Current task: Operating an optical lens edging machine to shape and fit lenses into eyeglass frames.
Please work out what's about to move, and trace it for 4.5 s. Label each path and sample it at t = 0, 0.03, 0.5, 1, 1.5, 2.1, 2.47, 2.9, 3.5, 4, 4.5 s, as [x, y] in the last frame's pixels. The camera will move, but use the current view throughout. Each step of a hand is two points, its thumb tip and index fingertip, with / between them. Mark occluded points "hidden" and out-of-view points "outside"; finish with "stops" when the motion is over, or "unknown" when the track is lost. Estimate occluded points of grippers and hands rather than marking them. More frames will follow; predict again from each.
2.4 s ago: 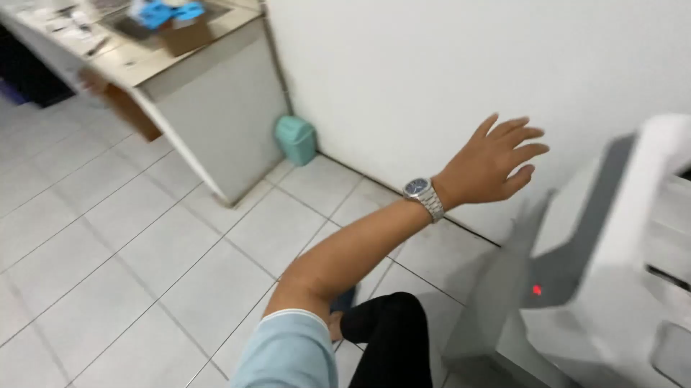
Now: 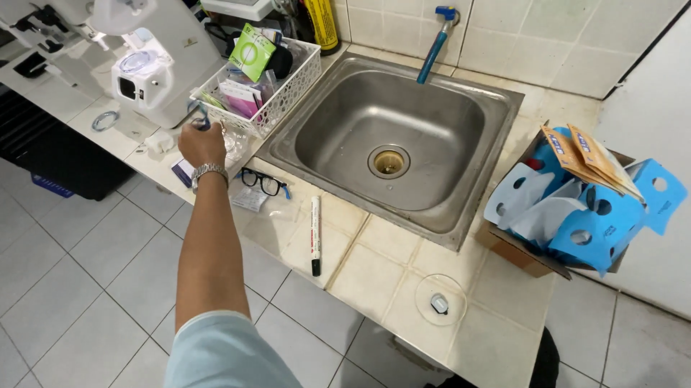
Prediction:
blue and teal eyeglass frame: [199, 115] [199, 108] outside hidden hidden hidden hidden hidden hidden hidden hidden
left hand: [221, 130]/[212, 134] [219, 124]/[211, 127] outside unknown

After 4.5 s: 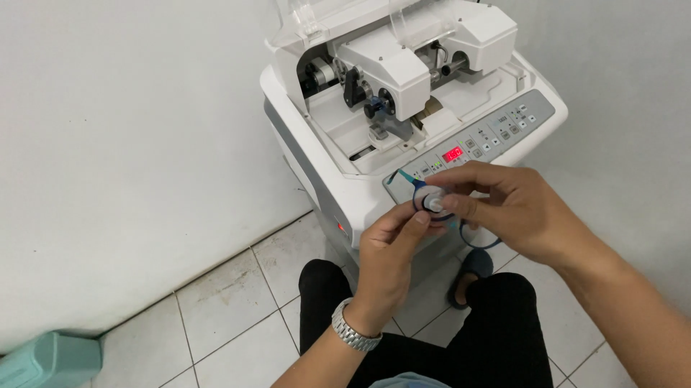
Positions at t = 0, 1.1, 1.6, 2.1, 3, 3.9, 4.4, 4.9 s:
blue and teal eyeglass frame: [453, 218] [458, 232] [459, 235] [460, 231] [464, 232] [465, 233] [467, 219] [466, 238]
clear lens with white block: [433, 203] [434, 227] [434, 230] [433, 227] [437, 228] [439, 225] [473, 233] [468, 112]
left hand: [424, 216]/[433, 201] [417, 239]/[427, 219] [418, 240]/[432, 223] [418, 237]/[435, 221] [422, 239]/[437, 222] [424, 237]/[435, 222] [457, 232]/[463, 222] [464, 253]/[468, 247]
right hand: [442, 201]/[427, 184] [449, 221]/[430, 220] [451, 222]/[433, 222] [451, 219]/[431, 218] [455, 220]/[435, 220] [456, 219]/[437, 211] [475, 242]/[474, 213] [469, 114]/[477, 103]

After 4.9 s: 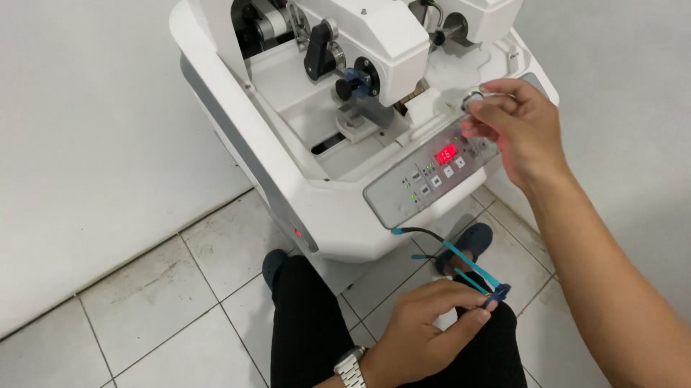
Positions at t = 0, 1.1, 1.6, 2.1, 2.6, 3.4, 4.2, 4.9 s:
blue and teal eyeglass frame: [488, 289] [279, 156] [370, 164] [362, 164] stops
left hand: [487, 312]/[491, 302] [291, 171]/[290, 156] [392, 168]/[377, 157] [387, 170]/[375, 159] [385, 171]/[373, 160] [385, 171]/[361, 152] [383, 172]/[370, 162] [380, 171]/[372, 162]
right hand: [475, 106]/[485, 91] [428, 81]/[436, 66] [421, 85]/[434, 68] [422, 82]/[432, 72] [420, 81]/[432, 64] [421, 82]/[420, 73] [423, 81]/[425, 73] [425, 84]/[418, 87]

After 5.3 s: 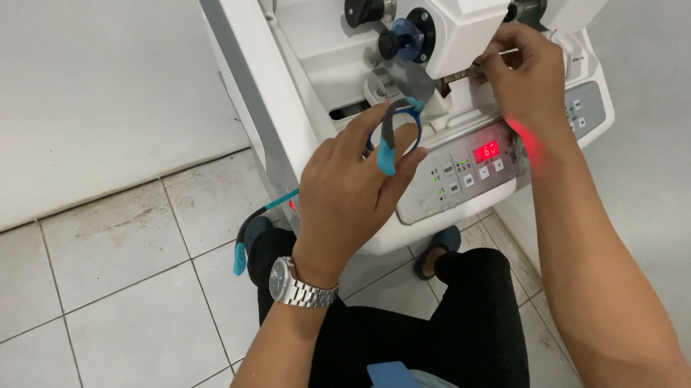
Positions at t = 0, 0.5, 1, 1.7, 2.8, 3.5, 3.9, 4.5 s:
right hand: [488, 60]/[477, 51] [473, 61]/[490, 49] [481, 59]/[485, 37] [476, 57]/[492, 43] [477, 64]/[467, 54] [479, 61]/[476, 54] [484, 64]/[472, 42] [475, 64]/[479, 42]

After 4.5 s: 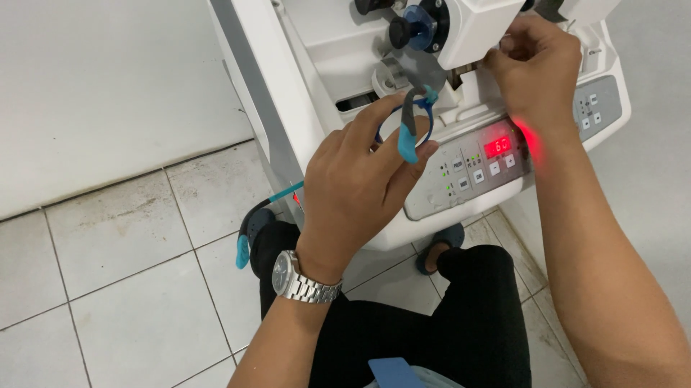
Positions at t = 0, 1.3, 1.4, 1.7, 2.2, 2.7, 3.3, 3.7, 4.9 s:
blue and teal eyeglass frame: [405, 123] [406, 121] [404, 121] [404, 121] [403, 119] [515, 66] [455, 106] [471, 119] [540, 163]
clear lens with white block: hidden hidden hidden hidden hidden [570, 28] [581, 49] [554, 53] [512, 136]
left hand: [431, 143]/[421, 124] [431, 143]/[422, 124] [430, 142]/[422, 123] [432, 143]/[422, 125] [432, 142]/[420, 125] [532, 154]/[518, 87] [418, 130]/[421, 100] [435, 132]/[430, 101] [481, 147]/[470, 115]
right hand: [488, 55]/[492, 32] [491, 49]/[508, 27] [492, 47]/[504, 37] [490, 47]/[491, 41] [491, 54]/[481, 54] [577, 35]/[576, 15] [600, 53]/[581, 22] [573, 61]/[551, 27] [559, 121]/[511, 91]

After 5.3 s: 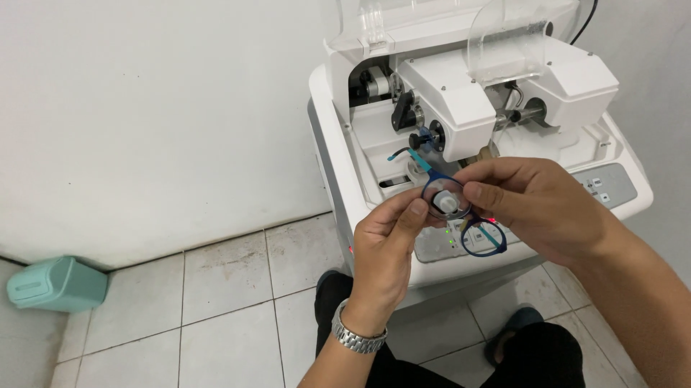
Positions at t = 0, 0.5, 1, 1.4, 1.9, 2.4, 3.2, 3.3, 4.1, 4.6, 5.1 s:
blue and teal eyeglass frame: [464, 217] [469, 216] [470, 219] [473, 220] [476, 224] [476, 226] [484, 227] [484, 227] [486, 229] [486, 224] [499, 215]
clear lens with white block: [445, 202] [447, 204] [450, 206] [454, 210] [454, 212] [454, 212] [462, 214] [461, 214] [463, 215] [462, 211] [466, 214]
left hand: [422, 206]/[431, 189] [423, 209]/[430, 192] [425, 210]/[435, 195] [428, 214]/[440, 200] [428, 215]/[440, 201] [428, 213]/[439, 202] [435, 218]/[446, 204] [435, 219]/[445, 204] [435, 220]/[444, 204] [435, 217]/[446, 205] [443, 223]/[453, 209]
right hand: [467, 191]/[446, 184] [470, 192]/[448, 190] [471, 191]/[449, 190] [475, 194]/[457, 192] [476, 195]/[455, 190] [476, 196]/[459, 192] [480, 197]/[464, 193] [481, 197]/[465, 192] [488, 199]/[466, 196] [482, 193]/[459, 195] [481, 196]/[459, 202]

